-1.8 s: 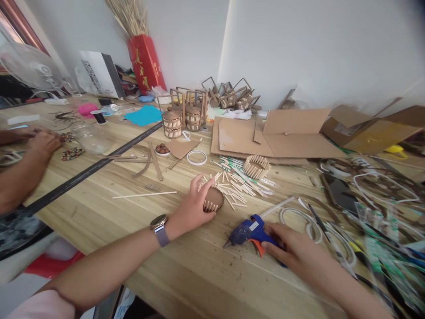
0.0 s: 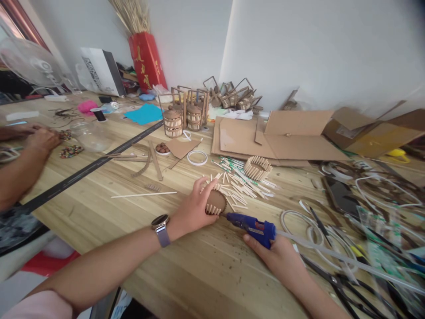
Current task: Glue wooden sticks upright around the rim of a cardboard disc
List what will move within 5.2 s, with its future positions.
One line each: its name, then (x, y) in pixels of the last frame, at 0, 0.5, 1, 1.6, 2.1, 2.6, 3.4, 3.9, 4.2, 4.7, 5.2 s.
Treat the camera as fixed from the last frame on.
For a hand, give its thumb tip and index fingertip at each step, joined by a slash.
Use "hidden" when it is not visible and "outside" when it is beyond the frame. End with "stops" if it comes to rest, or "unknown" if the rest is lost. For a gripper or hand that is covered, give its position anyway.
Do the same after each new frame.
blue hot glue gun: (257, 229) (257, 228) (256, 229) (264, 229) (254, 246) (254, 246) (254, 246) (254, 246) (254, 246) (254, 246) (256, 242)
left hand: (215, 216)/(218, 179) (215, 215)/(219, 178) (215, 215)/(219, 179) (216, 216)/(218, 180) (215, 217)/(218, 181) (215, 217)/(219, 180) (216, 217)/(219, 180) (217, 216)/(219, 180) (217, 216)/(220, 180) (220, 217)/(221, 181) (221, 222)/(220, 181)
right hand: (245, 232)/(240, 224) (244, 233)/(240, 223) (245, 232)/(240, 223) (252, 232)/(253, 252) (258, 218)/(260, 225) (245, 213)/(239, 212) (228, 212)/(226, 216) (226, 212)/(225, 217) (226, 212)/(225, 217) (227, 213)/(223, 207) (265, 253)/(272, 251)

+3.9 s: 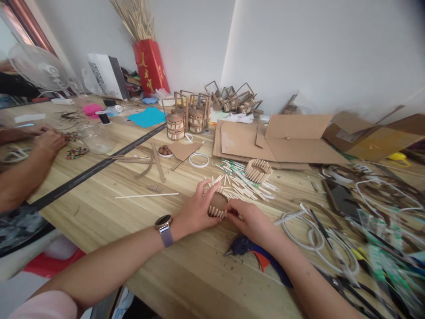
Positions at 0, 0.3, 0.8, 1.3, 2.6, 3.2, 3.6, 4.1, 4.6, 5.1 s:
blue hot glue gun: (253, 247) (253, 247) (253, 247) (256, 243) (266, 227) (261, 232) stops
right hand: (227, 214)/(226, 218) (228, 213)/(226, 219) (228, 215)/(224, 209) (266, 255)/(273, 253) (254, 233)/(251, 232) (249, 237)/(241, 227) (247, 236)/(241, 226) stops

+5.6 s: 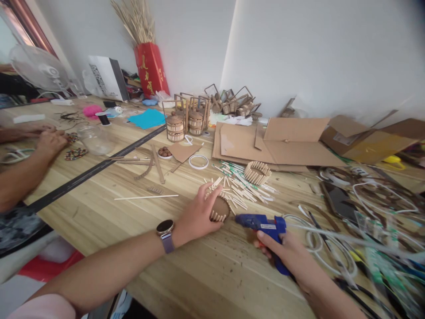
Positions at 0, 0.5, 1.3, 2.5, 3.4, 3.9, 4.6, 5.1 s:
blue hot glue gun: (267, 229) (259, 245) (256, 247) (256, 247) (256, 247) (258, 245) (262, 213) (264, 224)
short wooden stick: hidden hidden (240, 216) (224, 216) (225, 218) hidden hidden hidden
right hand: (255, 228)/(256, 246) (263, 223)/(278, 242) (250, 218)/(243, 218) (228, 215)/(227, 219) (230, 215)/(229, 211) (272, 262)/(272, 259) (264, 225)/(268, 228) (249, 229)/(250, 235)

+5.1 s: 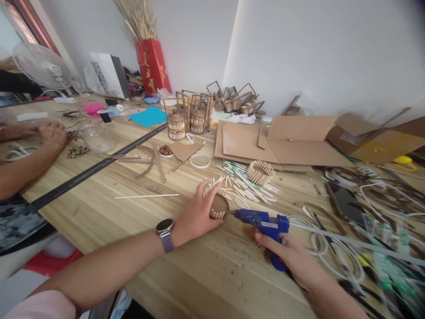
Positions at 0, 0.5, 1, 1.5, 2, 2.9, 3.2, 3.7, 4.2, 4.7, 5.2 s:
blue hot glue gun: (267, 226) (265, 228) (261, 229) (260, 230) (259, 230) (258, 243) (254, 245) (253, 248) stops
short wooden stick: hidden hidden hidden hidden hidden hidden hidden (238, 203) (237, 208) (236, 204) (226, 216)
right hand: (252, 231)/(252, 236) (249, 230)/(248, 227) (247, 234)/(241, 224) (246, 234)/(239, 223) (246, 233)/(240, 224) (253, 238)/(259, 261) (255, 236)/(268, 256) (243, 203)/(239, 203) (244, 209)/(240, 211) (240, 206)/(234, 205) (229, 216)/(226, 219)

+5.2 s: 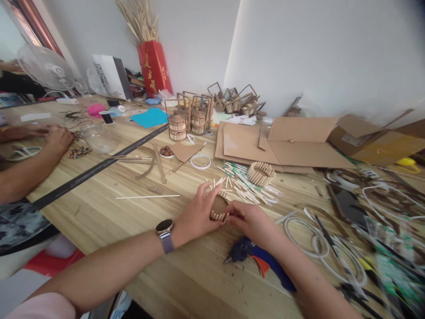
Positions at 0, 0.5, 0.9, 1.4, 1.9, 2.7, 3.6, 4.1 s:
blue hot glue gun: (253, 250) (253, 250) (253, 250) (253, 250) (253, 250) (254, 238) (263, 227) (258, 230)
right hand: (230, 218)/(227, 220) (230, 215)/(223, 218) (230, 216)/(224, 217) (230, 216)/(224, 217) (249, 225)/(251, 233) (266, 250)/(269, 254) (250, 230)/(245, 229) (243, 234)/(236, 224)

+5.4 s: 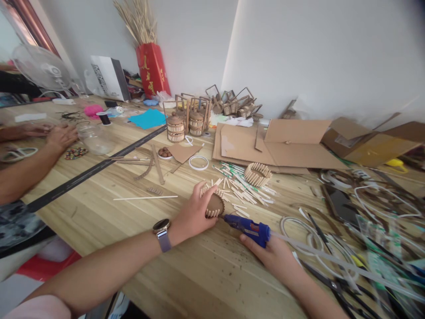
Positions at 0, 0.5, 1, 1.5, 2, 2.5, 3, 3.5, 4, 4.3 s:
blue hot glue gun: (252, 229) (252, 230) (257, 224) (252, 250) (246, 248) stops
short wooden stick: hidden hidden hidden (242, 215) (242, 215) (241, 216) (226, 217) (224, 218) stops
right hand: (240, 234)/(233, 224) (240, 233)/(233, 225) (243, 228)/(241, 225) (247, 246)/(260, 267) (244, 211)/(244, 213) (244, 207)/(241, 211) (229, 216)/(226, 216) (225, 219)/(224, 220) stops

